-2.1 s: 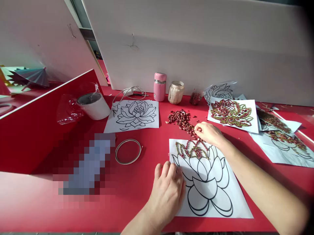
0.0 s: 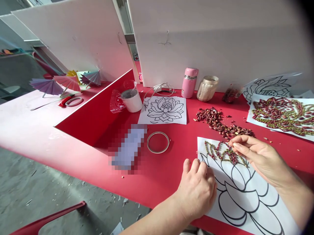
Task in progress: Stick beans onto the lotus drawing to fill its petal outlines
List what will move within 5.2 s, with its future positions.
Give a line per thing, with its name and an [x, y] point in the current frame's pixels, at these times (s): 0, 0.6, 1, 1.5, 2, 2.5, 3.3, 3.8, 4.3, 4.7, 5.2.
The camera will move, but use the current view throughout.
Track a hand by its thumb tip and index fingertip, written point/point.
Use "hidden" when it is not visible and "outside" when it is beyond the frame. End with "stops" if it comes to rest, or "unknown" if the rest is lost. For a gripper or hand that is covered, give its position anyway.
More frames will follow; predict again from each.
small red bean: [232, 144] [230, 145] [228, 146] [227, 146] [226, 147] [222, 153] [218, 154] hidden hidden hidden hidden
left hand: [216, 184]/[211, 177] [216, 184]/[210, 179] [216, 183]/[211, 177] [216, 183]/[210, 177] [216, 183]/[211, 178] [214, 180]/[215, 172] [213, 179]/[214, 171] [213, 178]/[215, 171] [213, 177]/[215, 171] [214, 176]/[216, 171] [226, 183]/[229, 172]
right hand: [234, 146]/[232, 142] [232, 147]/[230, 143] [231, 149]/[229, 144] [229, 148]/[228, 144] [229, 149]/[227, 145] [225, 155]/[222, 154] [223, 156]/[220, 157] [233, 143]/[229, 141] [238, 140]/[236, 139] [232, 136]/[231, 135] [239, 130]/[234, 129]

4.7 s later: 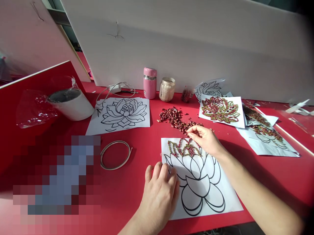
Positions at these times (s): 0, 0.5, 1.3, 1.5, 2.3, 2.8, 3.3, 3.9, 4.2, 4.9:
lotus drawing partly covered with beans: [198, 175] [198, 175] [190, 177] [192, 180] [192, 183] [190, 179] stops
small red bean: hidden hidden hidden hidden [189, 126] [176, 135] [179, 139] [177, 143] [177, 142] hidden
left hand: [176, 179]/[178, 172] [186, 183]/[188, 170] [199, 207]/[197, 176] [206, 213]/[198, 179] [206, 215]/[196, 183] [204, 211]/[197, 181] stops
right hand: [188, 134]/[188, 134] [194, 127]/[191, 127] [195, 127]/[192, 127] [191, 130]/[191, 132] [192, 128]/[191, 127] [179, 137]/[177, 134] [181, 140]/[179, 140] [178, 142]/[178, 142] [179, 143]/[178, 143] [182, 138]/[182, 136]

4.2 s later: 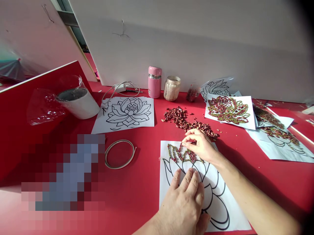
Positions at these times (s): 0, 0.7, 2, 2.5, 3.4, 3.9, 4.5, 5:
small red bean: hidden hidden hidden [190, 133] [188, 134] [187, 141] [187, 144] [187, 145]
right hand: [184, 143]/[183, 143] [188, 138]/[187, 137] [195, 132]/[194, 132] [191, 134]/[191, 136] [191, 134]/[190, 132] [188, 143]/[189, 142] [188, 146]/[189, 146] [189, 146]/[188, 147]

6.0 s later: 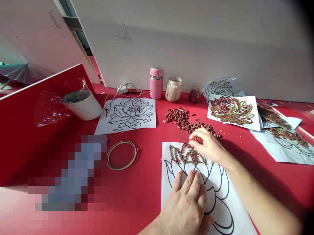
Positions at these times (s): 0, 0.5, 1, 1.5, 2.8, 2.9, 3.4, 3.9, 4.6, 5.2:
lotus drawing partly covered with beans: [201, 184] [199, 184] [199, 185] [197, 179] [196, 175] stops
small red bean: hidden hidden hidden hidden hidden hidden hidden [195, 127] [198, 125] [182, 141]
left hand: [212, 218]/[206, 186] [215, 225]/[205, 188] [215, 225]/[204, 188] [211, 216]/[202, 182] [207, 206]/[203, 179] [208, 206]/[203, 179] [205, 207]/[202, 179] [204, 204]/[203, 180] [206, 206]/[204, 181] [208, 205]/[203, 180]
right hand: [190, 142]/[190, 141] [188, 145]/[188, 137] [197, 134]/[196, 130] [203, 133]/[203, 129] [208, 127]/[206, 124] [205, 128]/[203, 126] [202, 127]/[198, 128] [198, 127]/[195, 128] [199, 126]/[198, 126] [184, 141]/[184, 143]

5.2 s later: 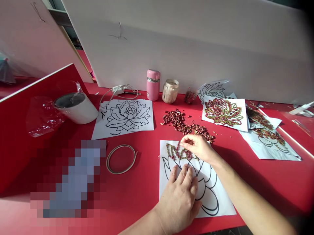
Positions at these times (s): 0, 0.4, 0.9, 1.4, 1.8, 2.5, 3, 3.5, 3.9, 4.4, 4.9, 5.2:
small red bean: hidden hidden hidden hidden hidden [193, 127] [201, 120] [185, 141] [183, 144] [181, 145] [181, 146] hidden
right hand: [181, 144]/[181, 145] [181, 146]/[181, 147] [181, 146]/[181, 147] [189, 137]/[189, 130] [196, 126]/[195, 126] [195, 127]/[194, 130] [201, 120]/[200, 122] [186, 142]/[186, 143] [185, 144]/[184, 145] [183, 146]/[182, 147] [183, 146]/[184, 147] [189, 140]/[188, 140]

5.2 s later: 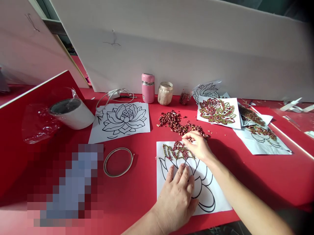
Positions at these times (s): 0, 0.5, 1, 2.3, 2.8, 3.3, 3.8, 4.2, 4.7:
lotus drawing partly covered with beans: [189, 175] [189, 175] [189, 176] [175, 180] [176, 182] [178, 182] stops
small red bean: hidden hidden hidden [199, 127] [177, 143] [180, 138] hidden hidden hidden
left hand: [198, 199]/[195, 178] [198, 201]/[195, 179] [199, 201]/[195, 179] [191, 208]/[190, 183] [199, 205]/[196, 181] stops
right hand: [185, 140]/[184, 140] [203, 129]/[201, 127] [197, 132]/[195, 130] [200, 129]/[198, 128] [182, 144]/[175, 143] [183, 140]/[179, 138] [187, 138]/[184, 133] [196, 136]/[190, 131] [197, 133]/[192, 127]

